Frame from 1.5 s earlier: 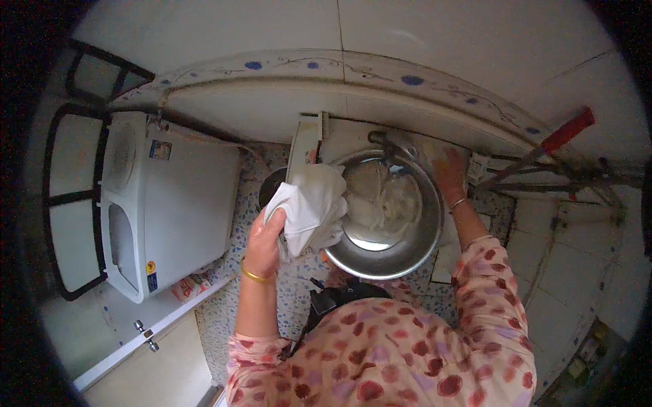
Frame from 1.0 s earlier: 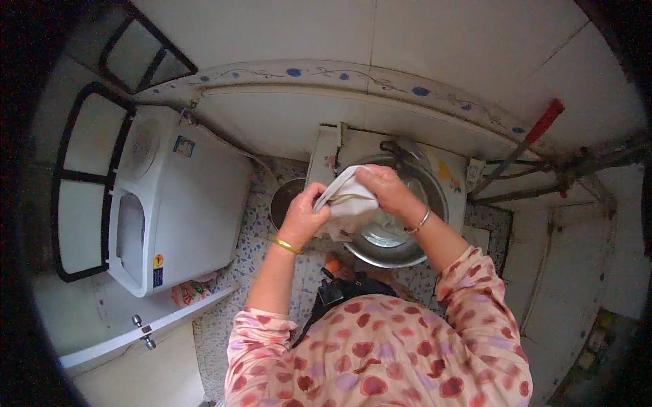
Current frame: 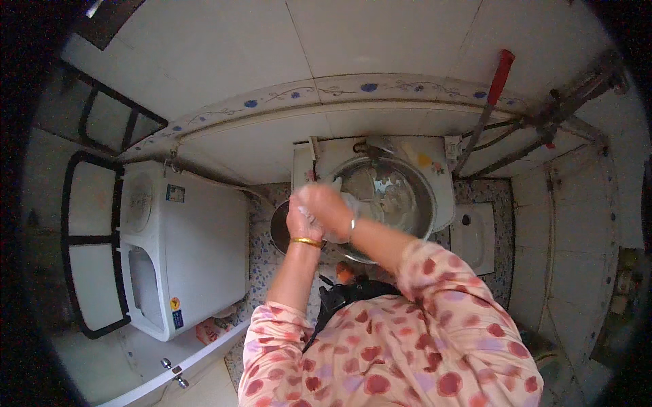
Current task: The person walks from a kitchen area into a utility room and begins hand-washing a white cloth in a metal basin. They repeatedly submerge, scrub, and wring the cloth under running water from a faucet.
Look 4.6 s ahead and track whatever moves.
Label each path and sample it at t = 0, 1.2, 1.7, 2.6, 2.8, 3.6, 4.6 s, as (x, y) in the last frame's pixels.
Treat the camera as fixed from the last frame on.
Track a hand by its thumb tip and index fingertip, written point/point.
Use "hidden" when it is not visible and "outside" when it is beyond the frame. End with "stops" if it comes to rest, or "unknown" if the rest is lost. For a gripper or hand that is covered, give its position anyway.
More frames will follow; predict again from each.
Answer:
white garment: (336, 209) (311, 210) (316, 210) (326, 208) (329, 210) (303, 215) (324, 208)
left hand: (294, 191)/(310, 188) (293, 213)/(287, 214) (288, 186)/(300, 191) (286, 187)/(300, 193) (312, 209)/(315, 211) (275, 195)/(294, 196) (274, 191)/(274, 182)
right hand: (300, 201)/(305, 199) (339, 175)/(337, 175) (307, 198)/(309, 192) (333, 167)/(330, 173) (332, 172)/(327, 178) (307, 240)/(304, 227) (357, 177)/(347, 167)

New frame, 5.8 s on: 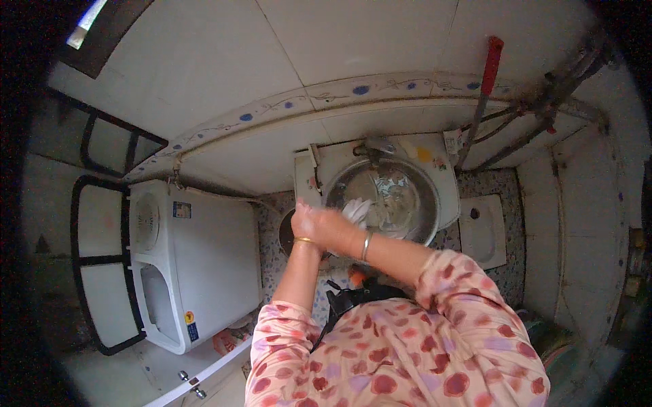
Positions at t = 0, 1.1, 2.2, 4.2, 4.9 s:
white garment: (351, 214) (339, 213) (344, 227) (334, 222) (330, 210)
left hand: (301, 199)/(315, 198) (299, 192)/(308, 192) (317, 215)/(331, 223) (296, 201)/(313, 204) (289, 207)/(297, 198)
right hand: (307, 225)/(311, 216) (312, 234)/(308, 224) (342, 197)/(341, 196) (333, 184)/(331, 194) (355, 181)/(346, 181)

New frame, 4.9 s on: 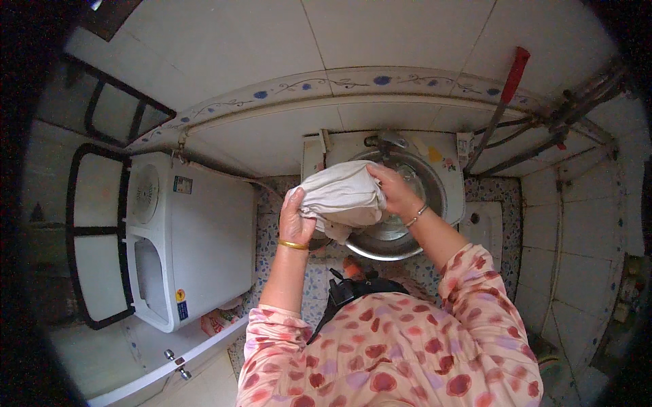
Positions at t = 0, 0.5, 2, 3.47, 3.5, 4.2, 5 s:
white garment: (340, 196) (337, 212) (338, 207) (341, 210) (338, 214) (349, 201) (364, 201)
left hand: (298, 189)/(308, 180) (305, 189)/(315, 197) (278, 187)/(283, 180) (315, 191)/(327, 193) (323, 188)/(337, 188) (320, 208)/(317, 208) (305, 186)/(313, 195)
right hand: (368, 170)/(359, 169) (332, 186)/(338, 185) (377, 171)/(368, 175) (320, 202)/(326, 196) (326, 192)/(332, 185) (364, 176)/(355, 174) (319, 212)/(326, 212)

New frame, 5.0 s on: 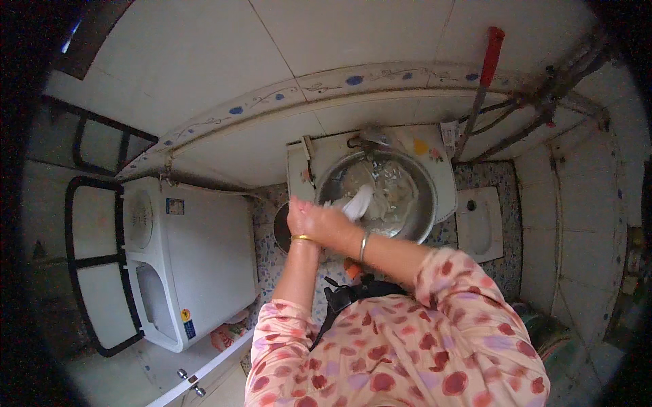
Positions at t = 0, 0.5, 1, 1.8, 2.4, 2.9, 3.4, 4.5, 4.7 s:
white garment: (351, 206) (330, 205) (318, 212) (318, 214) (334, 207) (321, 204) (324, 203) (339, 211) (330, 199)
left hand: (291, 196)/(300, 205) (289, 191)/(297, 193) (285, 201)/(296, 191) (296, 195)/(308, 195) (302, 182)/(311, 193) (297, 183)/(309, 177) (263, 203)/(282, 187) (313, 193)/(330, 189) (271, 193)/(286, 183)
right hand: (306, 222)/(314, 221) (336, 174)/(335, 185) (352, 210)/(348, 195) (316, 209)/(322, 206) (332, 178)/(338, 179) (351, 217)/(346, 207) (372, 178)/(361, 180) (342, 190)/(344, 192) (375, 167)/(371, 173)

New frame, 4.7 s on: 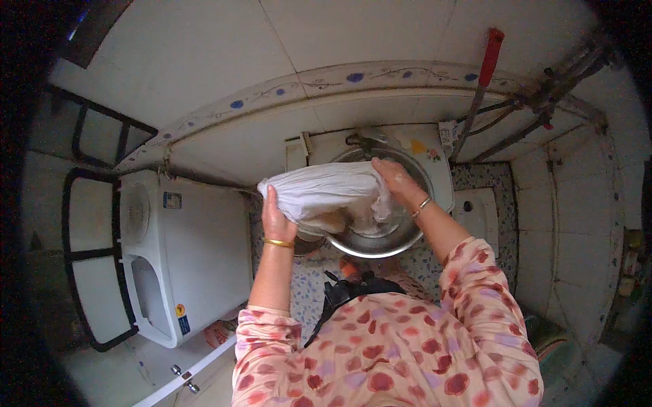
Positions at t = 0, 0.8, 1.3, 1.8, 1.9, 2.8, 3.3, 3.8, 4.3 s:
white garment: (328, 193) (324, 188) (307, 182) (332, 215) (333, 216) (311, 209) (291, 202) (321, 204) (328, 220)
left hand: (269, 186)/(284, 177) (240, 184)/(249, 177) (216, 178)/(221, 166) (256, 236)/(257, 228) (256, 242)/(257, 233) (235, 225)/(241, 216) (222, 211)/(235, 194) (279, 221)/(276, 196) (314, 236)/(307, 223)
right hand: (373, 163)/(368, 169) (386, 151)/(375, 157) (392, 150)/(387, 154) (371, 250)/(367, 247) (370, 251)/(365, 248) (397, 177)/(393, 177) (398, 154)/(394, 151) (313, 236)/(307, 226) (303, 265)/(291, 253)

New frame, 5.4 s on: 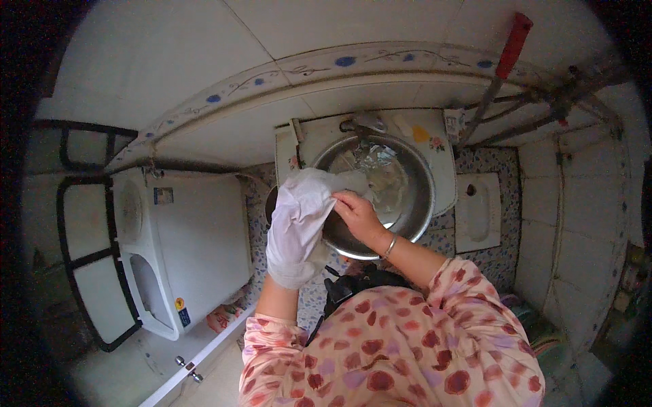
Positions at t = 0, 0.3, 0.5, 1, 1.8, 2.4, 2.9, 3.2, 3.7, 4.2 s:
white garment: (304, 219) (313, 215) (302, 217) (317, 229) (301, 212) (303, 210) (311, 210) (307, 212) (305, 212) (320, 210)
left hand: (329, 209)/(325, 191) (319, 218)/(321, 206) (306, 201)/(311, 183) (336, 234)/(335, 226) (329, 198)/(323, 178) (291, 200)/(287, 182) (301, 196)/(299, 182) (333, 209)/(326, 196) (314, 208)/(312, 189) (289, 245)/(299, 228)
right hand: (334, 205)/(332, 199) (311, 235)/(306, 230) (329, 215)/(328, 203) (322, 228)/(323, 225) (348, 233)/(346, 235) (369, 171)/(362, 170) (384, 152)/(374, 155) (375, 168)/(373, 160) (374, 174)/(361, 171) (424, 129)/(411, 127)

